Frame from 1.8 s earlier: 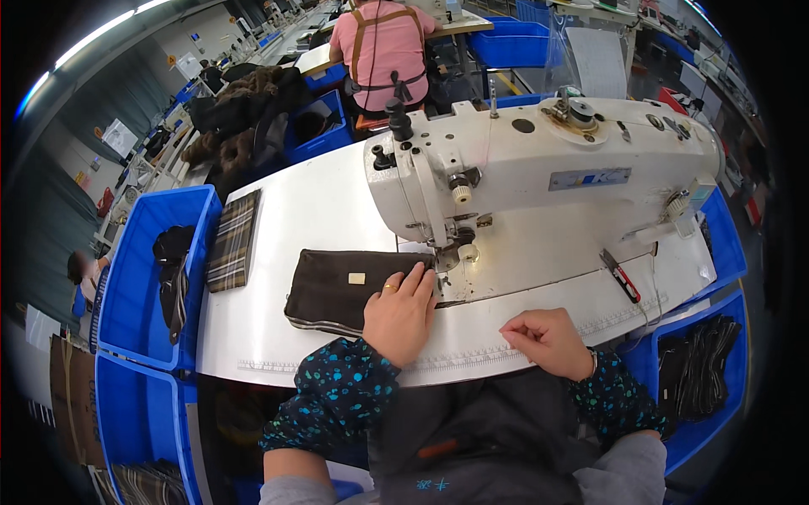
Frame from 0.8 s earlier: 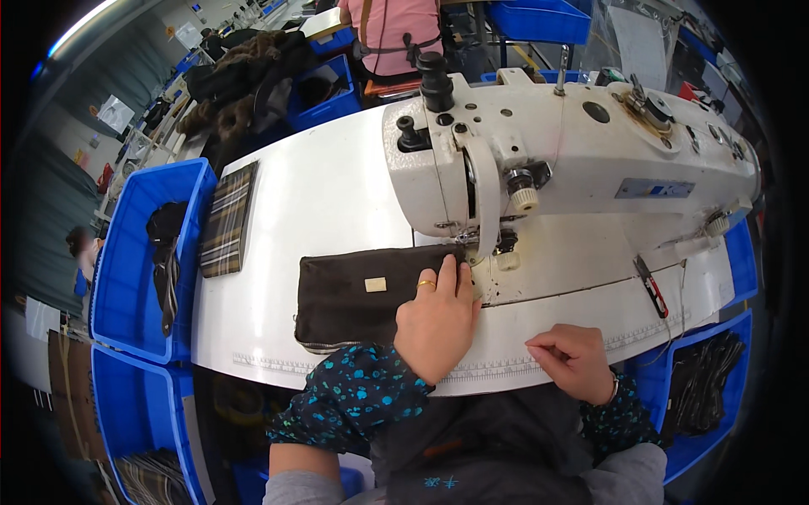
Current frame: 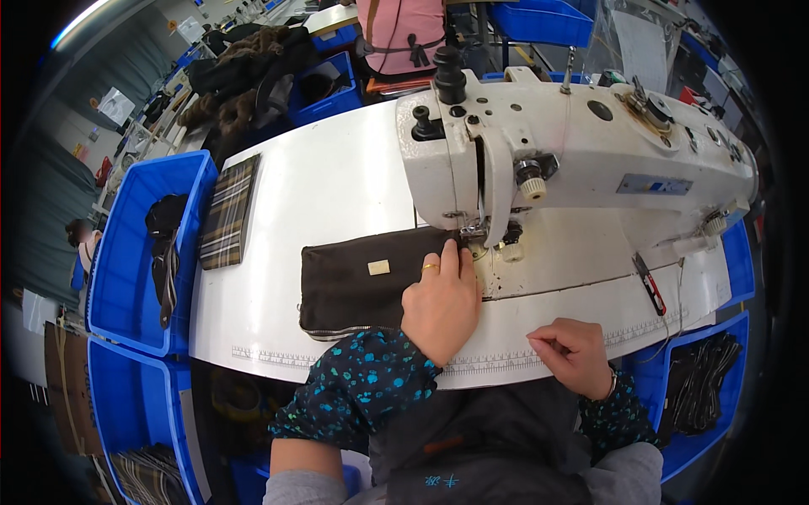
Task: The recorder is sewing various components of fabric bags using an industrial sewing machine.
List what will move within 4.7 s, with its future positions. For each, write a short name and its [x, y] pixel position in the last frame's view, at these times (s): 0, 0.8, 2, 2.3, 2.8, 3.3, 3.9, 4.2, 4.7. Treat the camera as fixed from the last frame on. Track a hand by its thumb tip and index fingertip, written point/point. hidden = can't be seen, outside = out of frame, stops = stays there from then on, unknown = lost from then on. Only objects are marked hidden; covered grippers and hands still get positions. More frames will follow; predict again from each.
dark brown zip pouch with gold label: [379, 280] [391, 333] [667, 381] hidden hidden hidden hidden hidden hidden
plaid fabric panel: [229, 212] [229, 212] [229, 212] [229, 212] [227, 211] [247, 237] [366, 302] stops
dark brown zippered pouch piece with gold label: hidden hidden hidden hidden [160, 278] [160, 278] [157, 281] [160, 269] [148, 297]
left hand: [473, 282]/[461, 250] [462, 357]/[463, 334] [448, 345]/[448, 330] [459, 350]/[461, 330] [244, 244]/[237, 239] [279, 245]/[269, 257] [213, 277]/[171, 259] [180, 263]/[173, 269] [156, 306]/[159, 310]
right hand: [534, 343]/[534, 340] [522, 338]/[519, 331] [650, 406]/[665, 394] [672, 325]/[675, 329] [478, 339]/[495, 335] [467, 343]/[493, 337] [457, 347]/[450, 315] stops

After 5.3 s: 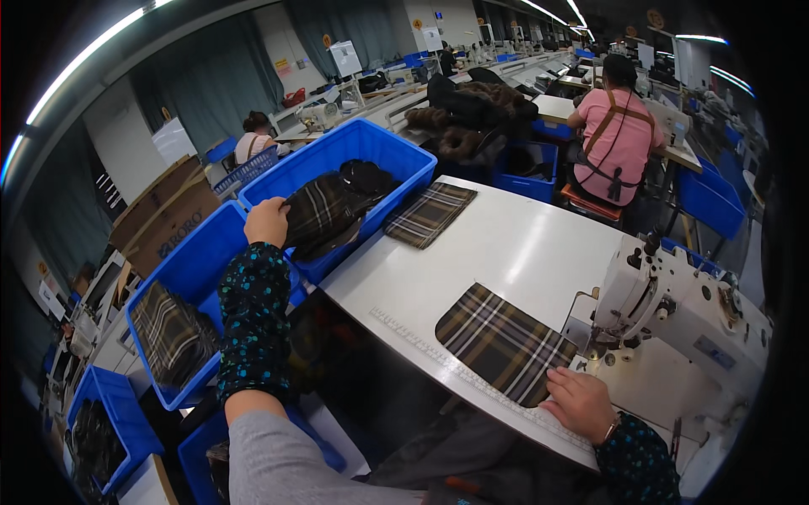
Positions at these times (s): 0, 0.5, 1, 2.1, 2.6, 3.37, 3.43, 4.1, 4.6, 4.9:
plaid fabric panel: [504, 343] [526, 329] [557, 336] [557, 336] [544, 367] [536, 402] [537, 407] [530, 410] stops
dark brown zippered pouch piece with gold label: [322, 212] [487, 342] [510, 357] [529, 350] [510, 355] [532, 340] stops
left hand: [289, 210]/[286, 205] [427, 338]/[454, 331] [513, 433]/[523, 407] [476, 351]/[497, 327] [536, 353]/[536, 344] [560, 359]/[560, 348] [562, 359]/[563, 348] [560, 354]/[565, 348] [561, 350]/[562, 344] [561, 353]/[560, 343]
right hand: [542, 407]/[551, 387] [554, 398]/[561, 374] [542, 423]/[534, 413] [563, 406]/[567, 396] [535, 410]/[550, 376] [565, 396]/[568, 384] [566, 394]/[570, 384] [560, 407]/[567, 394] stops

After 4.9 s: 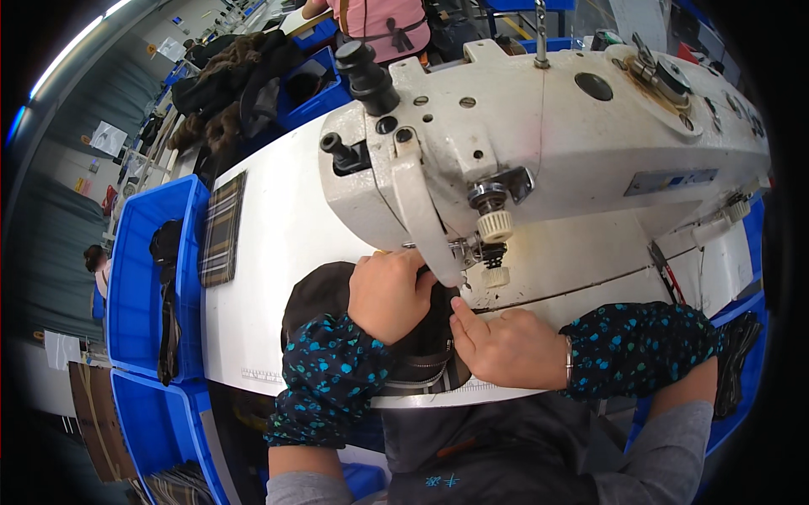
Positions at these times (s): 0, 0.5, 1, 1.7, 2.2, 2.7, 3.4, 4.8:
plaid fabric panel: [440, 376] [441, 375] [441, 369] [428, 354] [430, 352] [321, 338] [325, 332] [330, 317]
dark brown zippered pouch piece with gold label: [367, 323] [365, 324] [367, 314] [363, 291] [364, 290] [368, 290] [365, 277] [357, 263]
left hand: [432, 276]/[421, 268] [433, 275]/[430, 268] [432, 271]/[422, 260] [433, 247]/[427, 234] [432, 243]/[424, 230] [447, 341]/[452, 290] [445, 313]/[459, 276] [447, 283]/[454, 267]
right hand: [473, 342]/[468, 321] [476, 338]/[469, 315] [476, 334]/[468, 311] [476, 317]/[462, 293] [473, 314]/[462, 291] [479, 281]/[488, 276] [486, 344]/[467, 319] [481, 310]/[486, 308]

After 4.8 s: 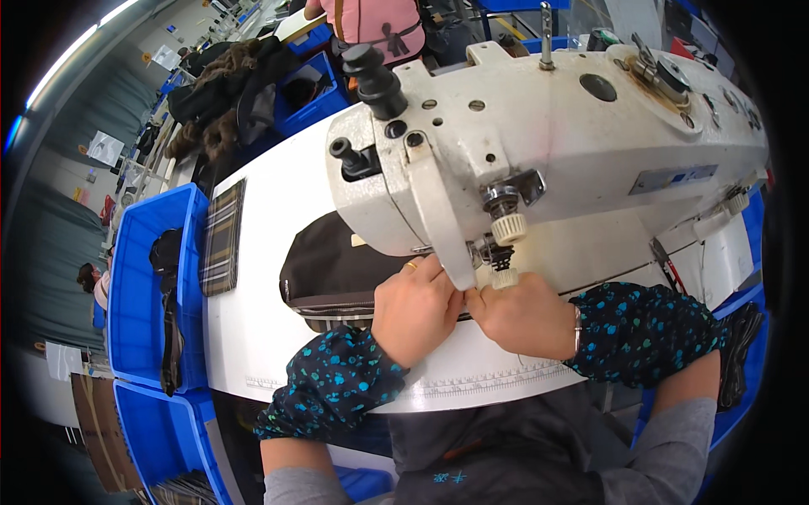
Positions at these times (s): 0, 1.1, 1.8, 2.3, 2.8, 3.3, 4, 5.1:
plaid fabric panel: [335, 323] [336, 323] hidden hidden [405, 381] [451, 382] [457, 385] [454, 392]
dark brown zippered pouch piece with gold label: [360, 268] [355, 269] [347, 284] [344, 283] [373, 305] [400, 347] stops
left hand: [452, 285]/[458, 269] [444, 296]/[456, 276] [434, 286]/[444, 268] [436, 297]/[448, 270] [452, 302]/[451, 271] [447, 272]/[437, 277] [449, 315]/[455, 276] [447, 317]/[467, 293]
right hand: [487, 311]/[491, 309] [480, 310]/[482, 305] [480, 302]/[476, 296] [482, 301]/[468, 294] [488, 296]/[490, 295] [487, 281]/[470, 271] [476, 299]/[478, 291] [478, 373]/[476, 334]

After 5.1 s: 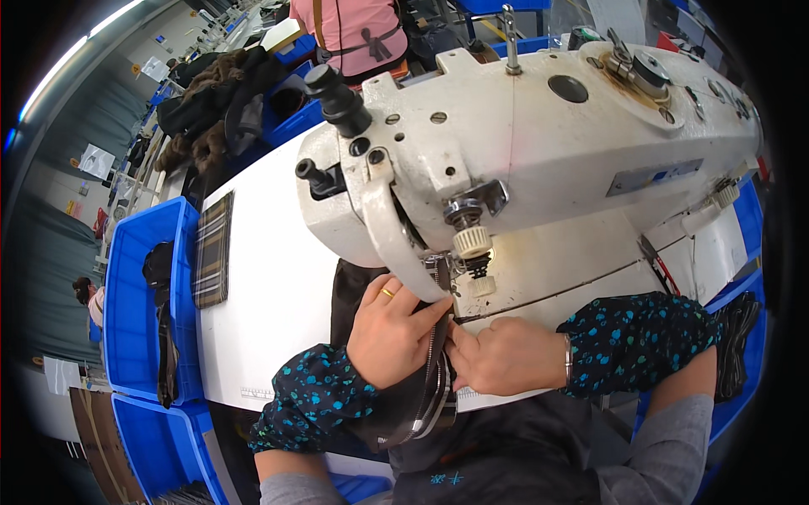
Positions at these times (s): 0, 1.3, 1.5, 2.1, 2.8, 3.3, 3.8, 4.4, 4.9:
plaid fabric panel: [442, 398] [440, 399] [433, 376] [422, 350] [403, 352] [430, 342] [423, 304] hidden hidden
dark brown zippered pouch piece with gold label: [392, 353] [391, 346] [385, 328] [388, 305] [374, 299] [353, 278] [368, 288] [376, 294] [367, 283]
left hand: [432, 323]/[451, 300] [446, 338]/[452, 321] [440, 319]/[444, 301] [423, 301]/[423, 273] [336, 251]/[334, 239] [407, 309]/[423, 289] [435, 339]/[439, 335] [433, 357]/[452, 336] [430, 334]/[448, 311]
right hand: [467, 378]/[463, 339] [482, 389]/[476, 355] [471, 384]/[472, 337] [450, 361]/[450, 314] [461, 335]/[461, 331] [470, 313]/[475, 311] [466, 308]/[469, 304] [480, 378]/[477, 356] [471, 358]/[469, 339]

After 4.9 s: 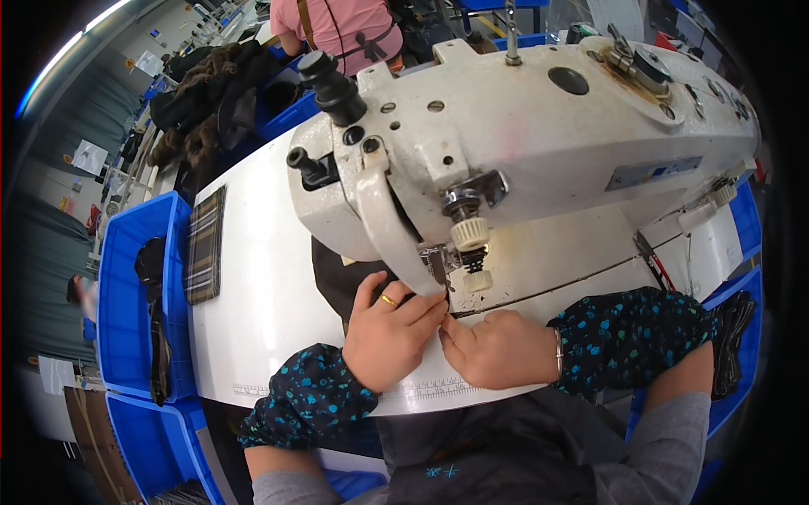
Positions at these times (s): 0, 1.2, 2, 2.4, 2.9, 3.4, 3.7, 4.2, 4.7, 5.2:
plaid fabric panel: hidden hidden [297, 256] [300, 262] [301, 267] [296, 274] [303, 270] [301, 270] [295, 273] [287, 271]
dark brown zippered pouch piece with gold label: [360, 278] [348, 271] [341, 291] [343, 296] [343, 305] [345, 307] [347, 307] [342, 306] [340, 305] [338, 301]
left hand: [424, 329]/[443, 306] [411, 298]/[431, 271] [421, 297]/[429, 262] [409, 307]/[422, 274] [421, 305]/[433, 268] [410, 311]/[420, 289] [419, 313]/[435, 283] [426, 309]/[431, 295] [420, 300]/[439, 278] [409, 304]/[424, 278]
right hand: [466, 353]/[464, 334] [456, 320]/[448, 305] [459, 306]/[463, 303] [454, 313]/[450, 303] [454, 326]/[438, 310] [446, 335]/[454, 313] [447, 341]/[440, 321] [450, 344]/[451, 325] [455, 328]/[449, 309] [452, 319]/[453, 304]

